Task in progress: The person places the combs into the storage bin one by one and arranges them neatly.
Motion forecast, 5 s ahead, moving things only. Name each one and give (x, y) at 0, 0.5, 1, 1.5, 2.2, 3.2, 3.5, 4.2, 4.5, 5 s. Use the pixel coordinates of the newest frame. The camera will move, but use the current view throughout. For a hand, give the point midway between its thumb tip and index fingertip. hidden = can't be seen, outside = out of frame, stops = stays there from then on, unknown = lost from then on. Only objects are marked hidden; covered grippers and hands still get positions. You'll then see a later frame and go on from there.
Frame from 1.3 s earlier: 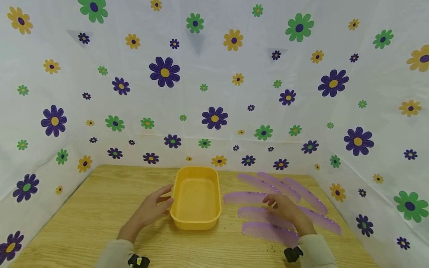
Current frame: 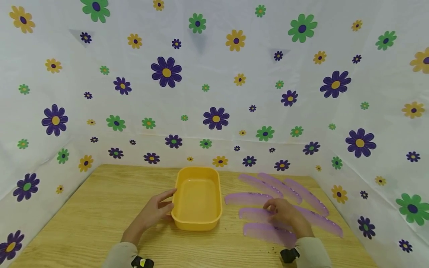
translucent purple comb: (267, 216) (266, 216) (266, 214) (269, 210) (257, 206) (235, 192) (225, 191) (208, 189) (202, 191) (199, 190)
right hand: (265, 212) (265, 211) (267, 208) (265, 199) (257, 195) (236, 181) (226, 177) (210, 177) (205, 179) (204, 180)

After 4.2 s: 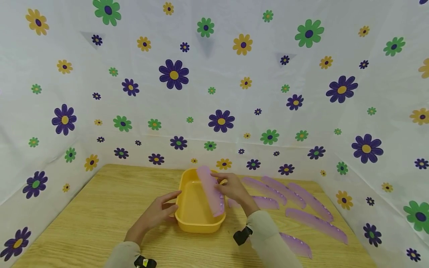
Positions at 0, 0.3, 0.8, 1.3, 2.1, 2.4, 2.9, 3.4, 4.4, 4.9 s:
translucent purple comb: (212, 191) (207, 192) (203, 191) (199, 193) (195, 200) stops
right hand: (214, 179) (209, 181) (208, 182) (205, 187) (202, 194) (201, 196) (201, 196) (202, 192) (235, 195) (242, 195)

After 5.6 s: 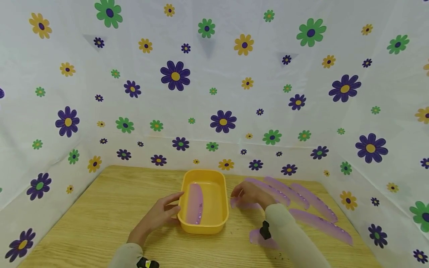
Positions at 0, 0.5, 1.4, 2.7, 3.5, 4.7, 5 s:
translucent purple comb: (253, 205) (254, 208) (258, 192) (232, 184) (219, 188) (216, 196) (216, 198)
right hand: (235, 198) (234, 203) (241, 175) (227, 154) (220, 160) (216, 170) (216, 173)

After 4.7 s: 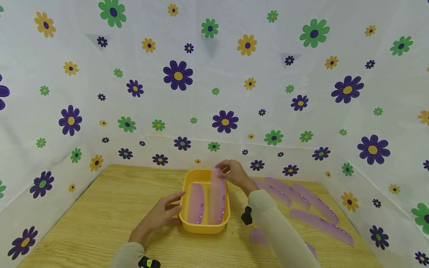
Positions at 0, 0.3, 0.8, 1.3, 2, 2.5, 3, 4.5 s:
translucent purple comb: (218, 196) (217, 197) (217, 199) (217, 200) (215, 201) (213, 204) stops
right hand: (218, 170) (217, 173) (216, 175) (215, 176) (213, 178) (214, 179) (214, 178) (240, 193)

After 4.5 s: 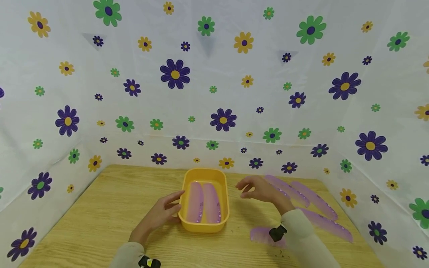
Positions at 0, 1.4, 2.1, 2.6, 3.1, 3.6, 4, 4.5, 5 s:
translucent purple comb: (269, 237) (269, 237) (269, 237) (269, 237) (269, 237) (269, 237) (279, 240) (280, 239) (278, 234)
right hand: (239, 191) (266, 212) (266, 216) (268, 220) (268, 222) (265, 226) (265, 229) (265, 230) (262, 220)

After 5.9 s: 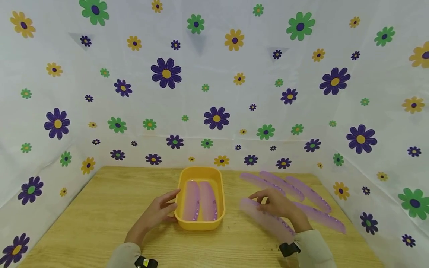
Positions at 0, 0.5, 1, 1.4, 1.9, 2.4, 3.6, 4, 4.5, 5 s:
translucent purple comb: (269, 219) (261, 209) (245, 202) (234, 198) (220, 192) (211, 191) (197, 196) (193, 197) (192, 199) (191, 200)
right hand: (253, 200) (246, 188) (236, 181) (230, 176) (220, 170) (213, 171) (201, 180) (199, 184) (198, 187) (196, 190)

